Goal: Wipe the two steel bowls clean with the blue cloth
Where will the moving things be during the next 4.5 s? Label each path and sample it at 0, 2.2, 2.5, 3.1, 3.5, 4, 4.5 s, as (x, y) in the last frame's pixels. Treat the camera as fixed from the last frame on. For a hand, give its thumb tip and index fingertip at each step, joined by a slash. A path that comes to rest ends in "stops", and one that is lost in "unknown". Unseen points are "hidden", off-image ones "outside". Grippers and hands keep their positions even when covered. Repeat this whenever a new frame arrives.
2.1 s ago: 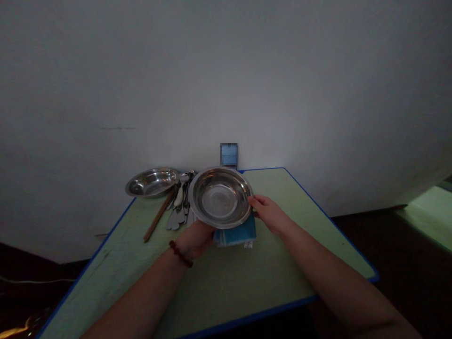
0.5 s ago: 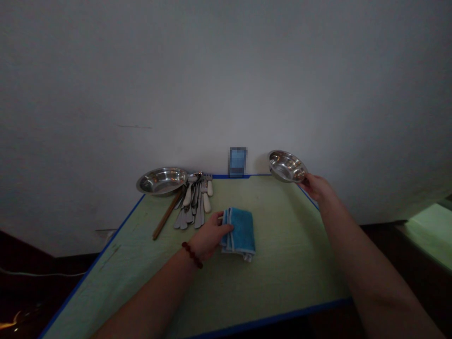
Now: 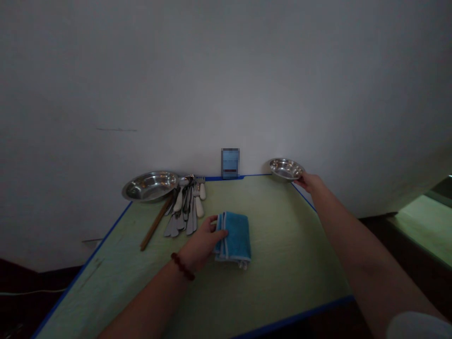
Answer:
steel bowl: (286, 169) (289, 176) stops
folded blue cloth: (234, 237) (238, 234) (238, 236) (238, 237) (238, 230) (240, 229) (243, 230)
left hand: (229, 230)/(223, 218) (235, 228)/(228, 215) (235, 229)/(227, 217) (233, 231)/(226, 217) (231, 227)/(225, 213) (232, 224)/(222, 211) (212, 215)/(208, 209)
right hand: (300, 167)/(298, 168) (303, 175)/(302, 176) (312, 176)/(312, 177) (276, 188)/(278, 188) (250, 211)/(253, 208) (246, 222)/(242, 217) (246, 224)/(244, 217)

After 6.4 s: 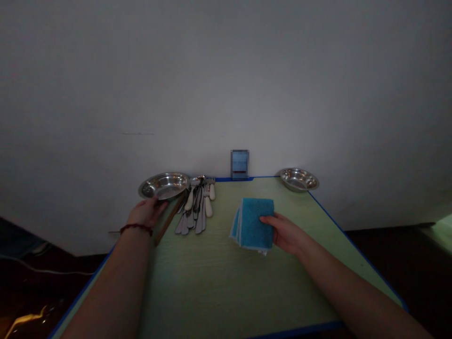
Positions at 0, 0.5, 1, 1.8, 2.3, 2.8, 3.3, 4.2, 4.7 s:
steel bowl: hidden hidden hidden (214, 192) (225, 203) (229, 209) (232, 213) (237, 220) (238, 223)
folded blue cloth: (255, 224) (259, 223) (262, 222) (270, 214) (275, 208) (275, 207) (275, 205) (259, 199) (257, 200)
right hand: (258, 219)/(255, 213) (261, 217)/(256, 212) (265, 215)/(260, 211) (271, 210)/(270, 204) (274, 205)/(276, 198) (275, 204)/(276, 199) (276, 203)/(276, 199) (270, 210)/(256, 202) (257, 211)/(246, 208)

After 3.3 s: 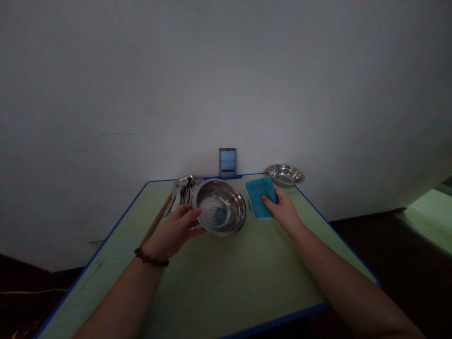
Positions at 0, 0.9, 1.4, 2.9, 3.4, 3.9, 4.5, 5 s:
steel bowl: (220, 208) (225, 215) (226, 217) (234, 217) stops
folded blue cloth: (261, 199) (246, 194) stops
left hand: (203, 209)/(199, 210) (207, 208)/(203, 200) (208, 209)/(211, 201) (218, 213)/(213, 201) (219, 215)/(213, 201) (221, 217)/(216, 205) (223, 219)/(220, 209) (223, 219)/(222, 209)
right hand: (262, 197)/(262, 193) (256, 203)/(243, 196) (245, 205)/(233, 203) (248, 219)/(235, 209) (246, 220)/(234, 209) stops

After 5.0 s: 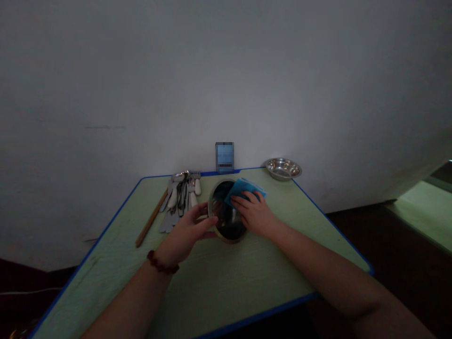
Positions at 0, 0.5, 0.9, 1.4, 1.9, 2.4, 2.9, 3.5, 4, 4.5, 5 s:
steel bowl: (230, 211) (230, 210) (229, 208) (228, 207) (227, 206) (226, 205) (225, 203) (225, 203) stops
left hand: (219, 216)/(217, 206) (219, 215)/(216, 206) (219, 215)/(215, 205) (218, 215)/(214, 204) (217, 214)/(213, 203) (216, 214)/(213, 202) (216, 213)/(211, 201) (216, 213)/(211, 199) stops
right hand: (240, 215)/(230, 201) (240, 215)/(230, 201) (237, 216)/(230, 201) (235, 215)/(229, 202) (233, 220)/(229, 203) (233, 220)/(229, 202) (232, 220)/(229, 202) (231, 220)/(229, 203) (231, 220)/(229, 203) (231, 223)/(229, 203) (229, 233)/(228, 203)

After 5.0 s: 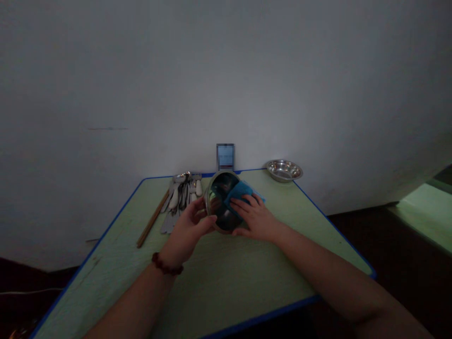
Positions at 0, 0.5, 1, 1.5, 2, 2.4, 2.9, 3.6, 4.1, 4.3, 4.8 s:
right hand: (230, 235)/(229, 204) (231, 232)/(229, 205) (231, 233)/(229, 205) (237, 230)/(229, 205) (243, 223)/(229, 205) (243, 222)/(230, 205) unknown

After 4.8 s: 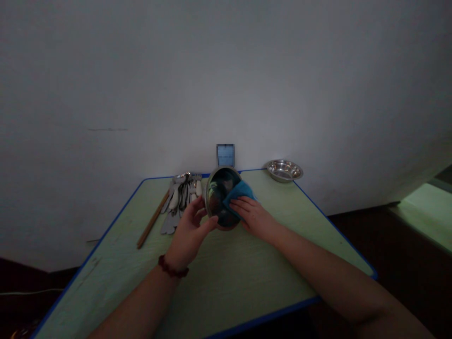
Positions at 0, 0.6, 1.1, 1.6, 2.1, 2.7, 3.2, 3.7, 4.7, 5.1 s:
right hand: (240, 218)/(228, 206) (238, 219)/(227, 207) (238, 219)/(227, 207) (238, 220)/(226, 208) (237, 221)/(226, 208) (237, 223)/(225, 209) (236, 224)/(223, 210) (235, 226)/(223, 211) (234, 227)/(222, 213) (234, 228)/(222, 214)

